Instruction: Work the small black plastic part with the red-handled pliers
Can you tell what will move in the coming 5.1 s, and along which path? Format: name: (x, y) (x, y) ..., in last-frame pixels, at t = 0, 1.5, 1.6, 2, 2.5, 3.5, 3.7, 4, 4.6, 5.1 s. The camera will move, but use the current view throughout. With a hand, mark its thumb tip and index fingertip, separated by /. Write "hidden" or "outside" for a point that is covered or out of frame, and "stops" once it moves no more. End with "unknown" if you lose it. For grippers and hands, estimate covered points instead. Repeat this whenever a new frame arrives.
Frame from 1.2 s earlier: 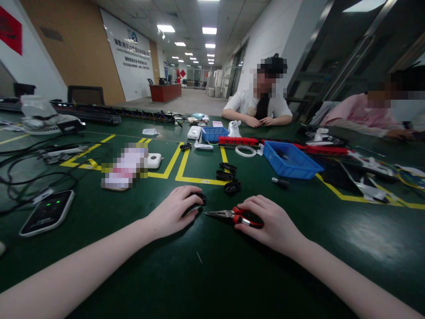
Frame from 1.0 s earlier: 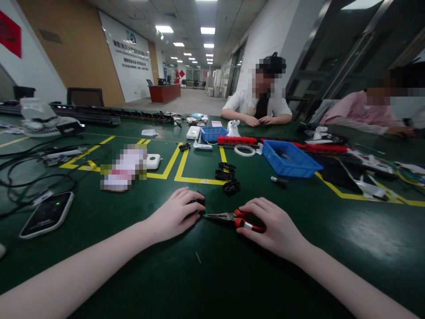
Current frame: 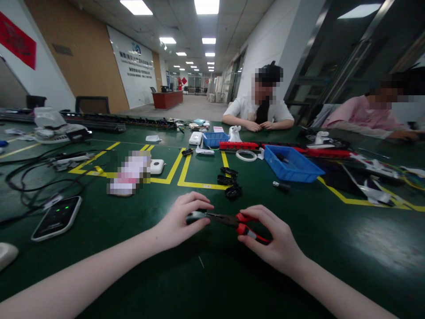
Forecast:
small black plastic part: (197, 213) (210, 220) (210, 220) (211, 222) (215, 226) (212, 221) stops
left hand: (206, 218)/(213, 209) (205, 223)/(217, 209) stops
right hand: (241, 233)/(240, 213) (239, 234)/(236, 218) stops

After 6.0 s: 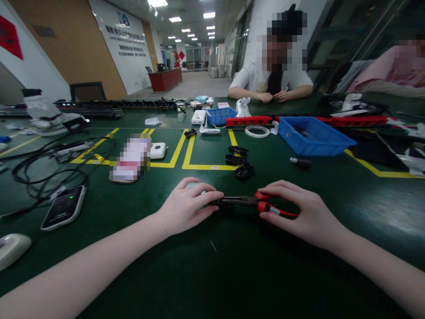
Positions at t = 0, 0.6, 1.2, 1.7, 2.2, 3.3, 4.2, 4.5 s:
red-handled needle-nose pliers: (259, 202) (263, 198) (258, 211) stops
small black plastic part: (221, 204) (222, 204) (217, 209) (217, 208) (218, 209) (214, 208) (211, 209) (210, 209)
left hand: (214, 206)/(222, 196) (213, 206)/(221, 199) (215, 215)/(220, 212) (215, 216)/(220, 213) (215, 216)/(221, 213) (218, 221)/(215, 210) (220, 227)/(215, 203) (218, 226)/(223, 190)
right hand: (261, 210)/(257, 193) (266, 207)/(263, 187) (262, 216)/(259, 195) (262, 219)/(258, 197) (264, 220)/(257, 197) (260, 219)/(256, 199) (262, 217)/(258, 194) (262, 216)/(259, 194)

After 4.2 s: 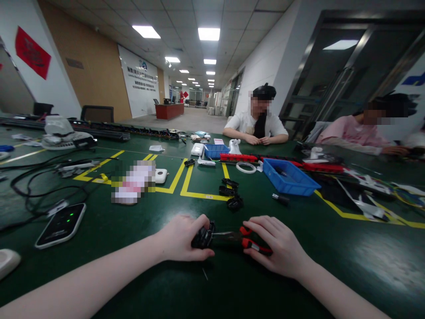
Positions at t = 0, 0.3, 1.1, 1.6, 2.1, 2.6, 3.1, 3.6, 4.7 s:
left hand: (211, 254)/(208, 230) (210, 252)/(216, 217) (210, 256)/(219, 235) (210, 256)/(219, 232) (210, 255)/(218, 233) (211, 254)/(221, 222) (211, 259)/(222, 222) (210, 264)/(213, 237) (209, 258)/(217, 228)

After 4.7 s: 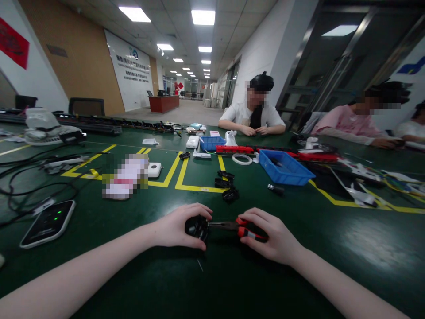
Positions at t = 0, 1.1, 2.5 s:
left hand: (205, 250)/(213, 219) (206, 247)/(209, 228) (204, 246)/(204, 225)

